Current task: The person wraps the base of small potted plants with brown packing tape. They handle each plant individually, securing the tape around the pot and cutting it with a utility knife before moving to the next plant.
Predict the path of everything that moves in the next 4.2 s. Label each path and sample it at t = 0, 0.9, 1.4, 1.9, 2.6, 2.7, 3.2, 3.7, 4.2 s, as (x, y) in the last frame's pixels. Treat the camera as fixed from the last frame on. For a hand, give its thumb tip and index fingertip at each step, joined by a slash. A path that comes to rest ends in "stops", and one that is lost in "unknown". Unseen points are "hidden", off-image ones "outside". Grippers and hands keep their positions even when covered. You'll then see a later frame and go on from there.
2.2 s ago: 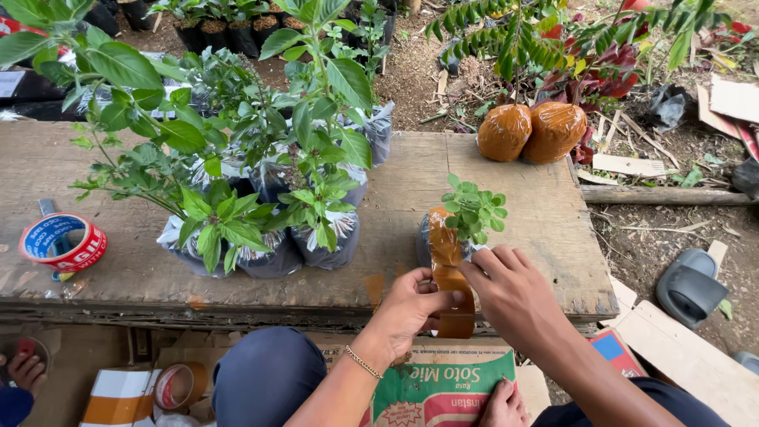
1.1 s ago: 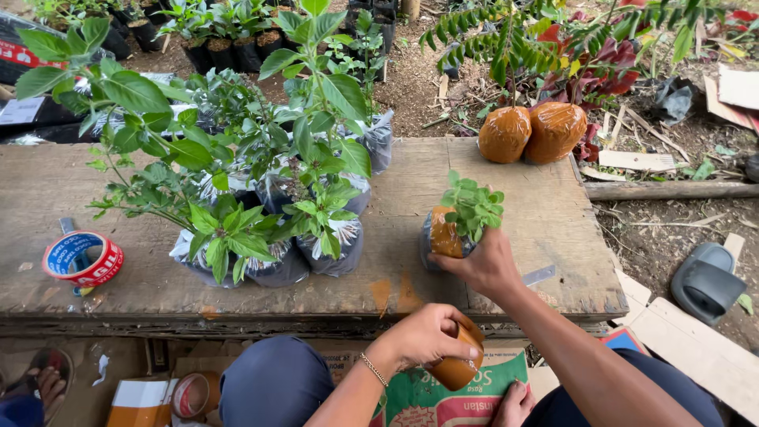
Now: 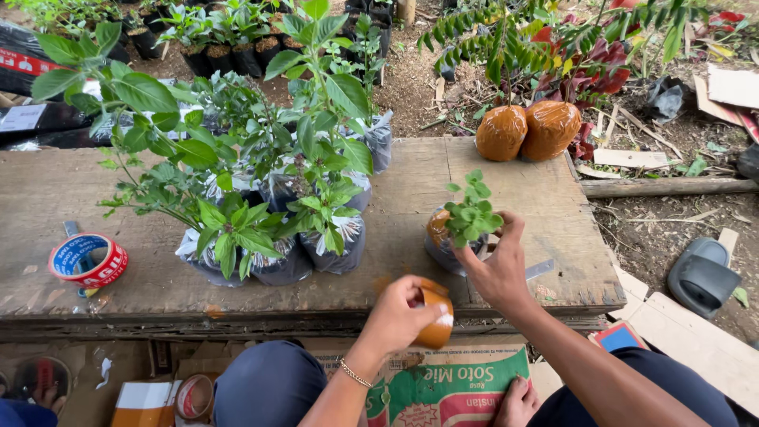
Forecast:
brown packing tape roll: (429, 316) (420, 266) (445, 280) (458, 292) (514, 281) (515, 277) (504, 266) stops
left hand: (444, 307)/(438, 288) (428, 258)/(414, 244) (424, 268)/(419, 261) (424, 269)/(427, 276) (422, 255)/(405, 261) (424, 250)/(402, 256) (420, 231)/(400, 237) (415, 235)/(395, 242) (418, 230)/(397, 236)
right hand: (453, 241)/(495, 213) (460, 255)/(466, 246) (457, 310)/(465, 261) (480, 303)/(476, 299) (497, 266)/(518, 275) (498, 253)/(515, 268) (493, 239)/(508, 255) stops

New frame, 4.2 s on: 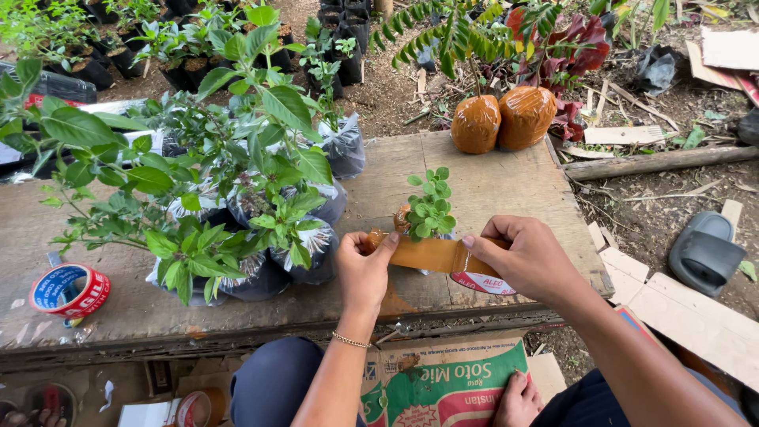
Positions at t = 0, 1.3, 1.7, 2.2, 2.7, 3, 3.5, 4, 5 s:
brown packing tape roll: (485, 267) (490, 260) (488, 249) (488, 239) (486, 228) (486, 225) (481, 218) (472, 222) (471, 227)
left hand: (396, 233)/(377, 240) (404, 235)/(378, 248) (405, 234)/(380, 252) (405, 235)/(380, 253) (410, 234)/(386, 250) (410, 233)/(384, 258) (403, 226)/(379, 249) (397, 223)/(387, 233) (379, 231)/(366, 218)
right hand: (468, 239)/(487, 255) (470, 237)/(492, 248) (465, 228)/(486, 239) (467, 217)/(487, 230) (467, 213)/(485, 221) (470, 211)/(487, 220) (462, 207)/(480, 209) (450, 214)/(472, 213) (451, 216)/(468, 214)

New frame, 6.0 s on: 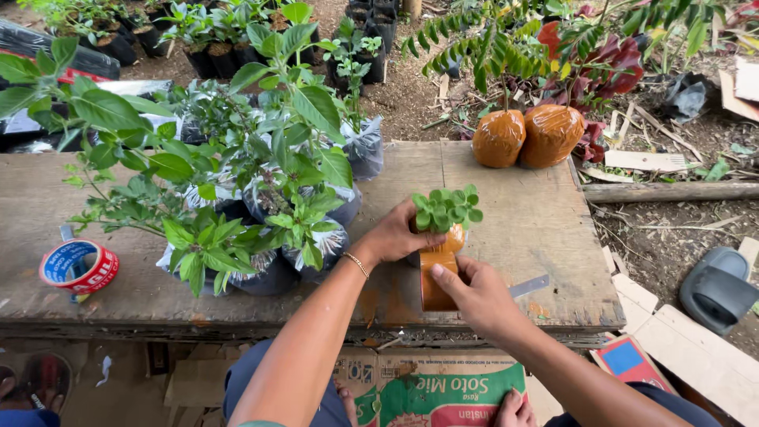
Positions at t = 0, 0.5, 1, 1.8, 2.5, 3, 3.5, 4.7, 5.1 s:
brown packing tape roll: (441, 288) (450, 317) (454, 319) (466, 322) (459, 333) (457, 330) (424, 325) (388, 309) (439, 356)
small round-leaved plant in a bag pot: (439, 232) (449, 247) (442, 251) stops
bare metal utility blade: (529, 286) (529, 286) (512, 292) (501, 282) (487, 269) (501, 267) (514, 265) stops
left hand: (444, 239)/(441, 211) (458, 256)/(440, 201) (456, 305)/(434, 287) (478, 327)/(455, 291) (469, 314)/(454, 293) (466, 315)/(453, 295) (433, 334)/(437, 297) (395, 366)/(373, 321) (436, 389)/(436, 323)
right hand: (436, 271)/(435, 280) (448, 309)/(444, 318) (533, 301)/(532, 286) (489, 289)/(470, 274) (509, 281)/(488, 269) (456, 273)/(474, 221) (429, 286)/(454, 214) (542, 392)/(520, 348) (461, 335)/(451, 309)

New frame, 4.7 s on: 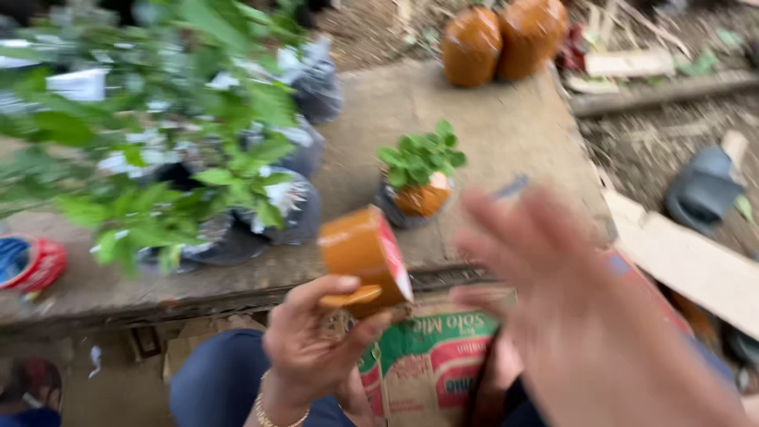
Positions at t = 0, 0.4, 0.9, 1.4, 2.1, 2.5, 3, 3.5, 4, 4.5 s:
brown packing tape roll: (363, 261) (425, 302) (428, 294) (427, 283) (428, 274) (430, 265) (438, 240) (418, 222) stops
left hand: (378, 320)/(347, 277) (424, 337)/(418, 268) (428, 338)/(425, 276) (423, 335)/(421, 295) (430, 332)/(428, 297) (436, 317)/(431, 281) (439, 291)/(430, 257) (430, 274)/(434, 250) (427, 269)/(433, 248) (421, 265)/(429, 248)
right hand: (537, 323)/(511, 282) (447, 277)/(432, 251) (451, 272)/(459, 263) (449, 271)/(474, 269) (468, 251)/(466, 249) (468, 244)/(471, 239) (473, 225)/(483, 234) (467, 236)/(463, 212) stops

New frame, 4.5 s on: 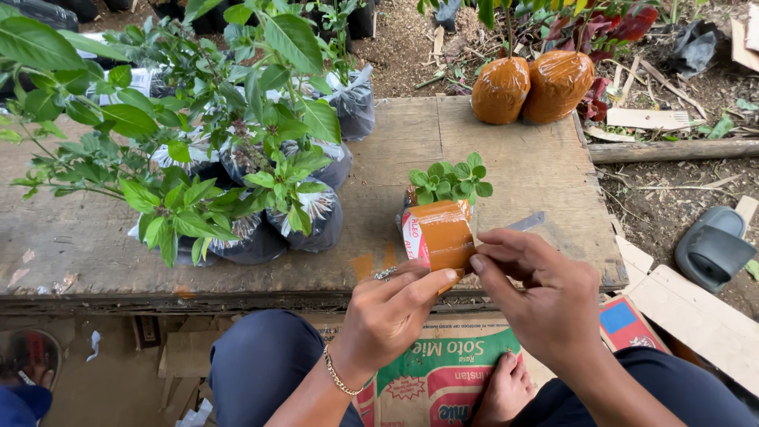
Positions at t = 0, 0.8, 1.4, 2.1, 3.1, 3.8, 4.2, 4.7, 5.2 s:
brown packing tape roll: (438, 238) (439, 244) (437, 236) (440, 243) (429, 251) (449, 275) (453, 281) (455, 285) (486, 299)
left hand: (438, 285)/(450, 268) (432, 287)/(447, 270) (439, 298)/(462, 278) (446, 302)/(469, 277) (436, 284)/(414, 236) (415, 262)/(397, 253) (410, 254)/(416, 245) (424, 267)/(422, 264) (423, 267)/(424, 275)
right hand: (482, 261)/(485, 240) (482, 263)/(485, 252) (490, 266)/(486, 252) (492, 261)/(496, 253) (459, 293)/(453, 263) (468, 308)/(463, 287) (477, 314)/(468, 290) (471, 318)/(469, 297) (467, 286)/(480, 282)

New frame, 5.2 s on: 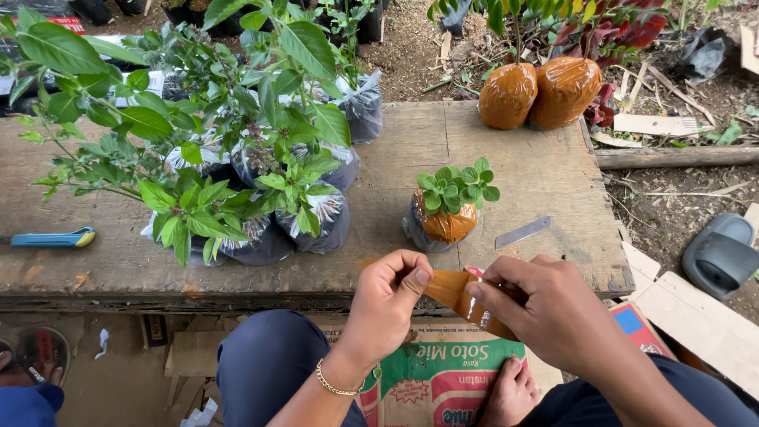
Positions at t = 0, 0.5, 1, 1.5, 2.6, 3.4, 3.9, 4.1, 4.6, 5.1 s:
brown packing tape roll: (492, 302) (476, 289) (483, 321) (484, 334) (476, 353) (469, 366) (469, 359) (472, 364) (492, 383) (491, 389)
bare metal utility blade: (522, 232) (522, 232) (522, 232) (522, 232) (522, 232) (522, 232) (518, 229) (518, 230) (513, 253) hidden
left hand: (429, 269)/(431, 278) (403, 248)/(400, 270) (403, 245)/(371, 286) (384, 267)/(354, 273) (410, 281)/(352, 222) (462, 353)/(442, 338) (467, 348)/(456, 336) (467, 349)/(466, 343) (476, 361)/(480, 354) (478, 360)/(488, 363)
right hand: (473, 289)/(486, 286) (490, 307)/(488, 291) (455, 317)/(491, 316) (482, 339)/(486, 328) (477, 357)/(485, 357) (507, 313)/(499, 291) (537, 237)/(542, 227) (536, 237)/(544, 225) (532, 257)/(529, 246) (487, 345)/(460, 334)

